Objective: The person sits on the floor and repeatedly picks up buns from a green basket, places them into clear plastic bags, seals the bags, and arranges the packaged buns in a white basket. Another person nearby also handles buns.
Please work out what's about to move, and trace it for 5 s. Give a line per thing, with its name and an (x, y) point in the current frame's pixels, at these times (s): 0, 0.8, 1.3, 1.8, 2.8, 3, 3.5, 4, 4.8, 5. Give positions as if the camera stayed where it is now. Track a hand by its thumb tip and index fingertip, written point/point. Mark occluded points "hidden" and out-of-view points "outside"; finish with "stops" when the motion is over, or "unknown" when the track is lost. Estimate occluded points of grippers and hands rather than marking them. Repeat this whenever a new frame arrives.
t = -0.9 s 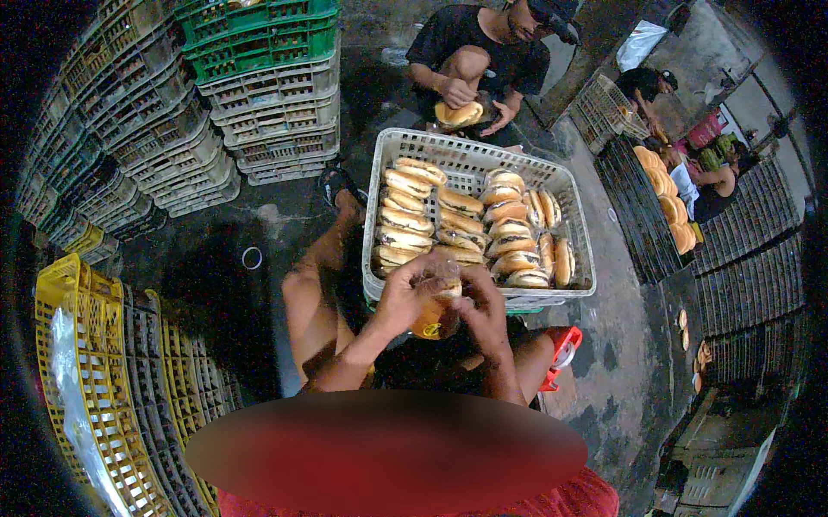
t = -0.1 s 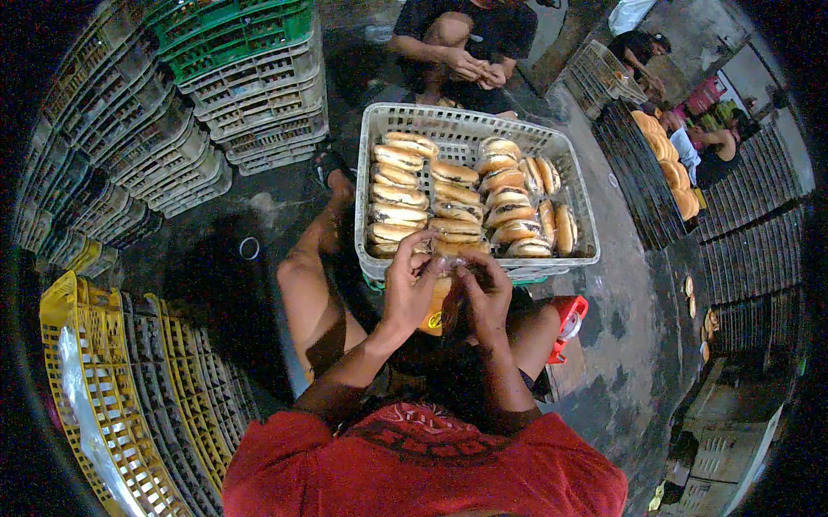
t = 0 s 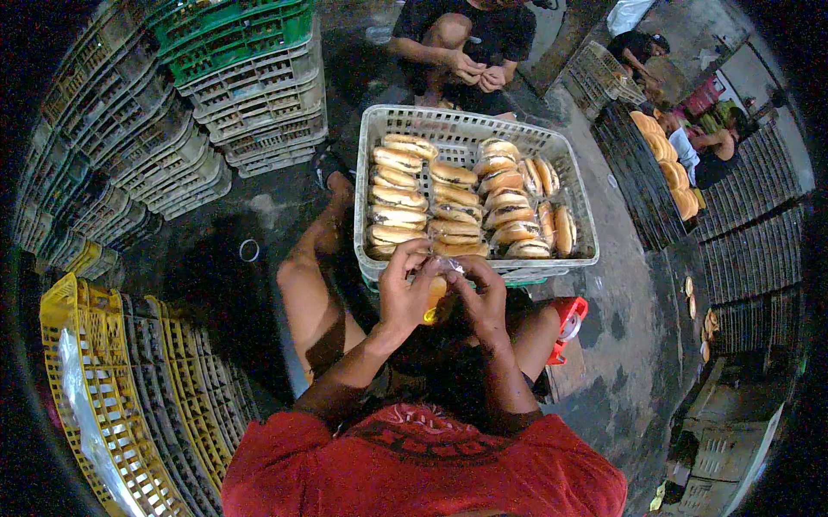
filled bun in clear plastic bag: (439, 297) (477, 302) (491, 312) (502, 320) (450, 152) (450, 152) (450, 152) (450, 152) hidden hidden
left hand: (440, 264)/(431, 244) (483, 278)/(479, 258) (496, 287)/(497, 271) (503, 302)/(503, 287) (457, 356)/(463, 354) (439, 365)/(441, 361) (436, 354)/(437, 352) (433, 305)/(438, 302) (286, 248)/(494, 145) (359, 286)/(499, 178)
right hand: (451, 279)/(452, 271) (574, 322)/(572, 327) (549, 374)/(553, 380) (509, 315)/(524, 300) (529, 317)/(533, 310) (475, 313)/(478, 301) (518, 285)/(519, 282) (515, 247)/(497, 249) (632, 248)/(602, 195) (560, 252)/(473, 232)

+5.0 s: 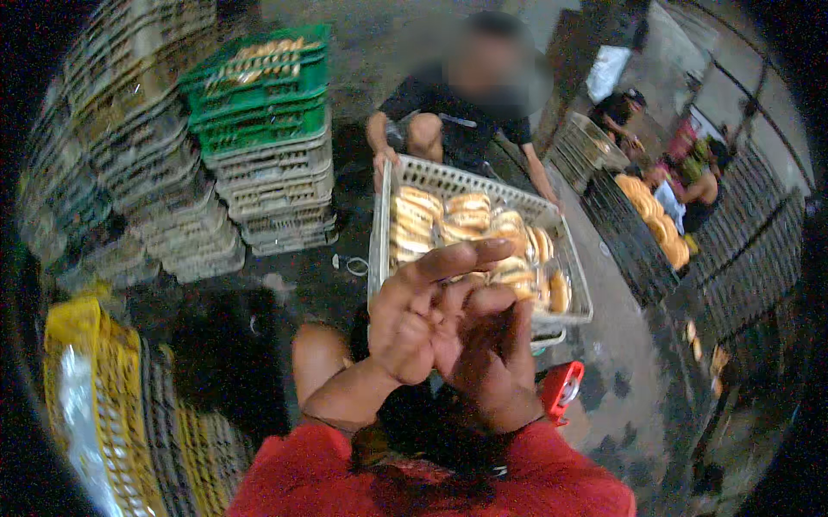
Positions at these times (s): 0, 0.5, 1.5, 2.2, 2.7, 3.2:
left hand: (391, 329)/(473, 264) (464, 398)/(496, 349) (504, 308)/(517, 295) (454, 365)/(452, 352) (447, 366)/(446, 353) (453, 360)/(457, 343)
right hand: (525, 309)/(462, 301) (587, 322)/(586, 322) (599, 385)/(595, 387) (575, 412)/(577, 417) stops

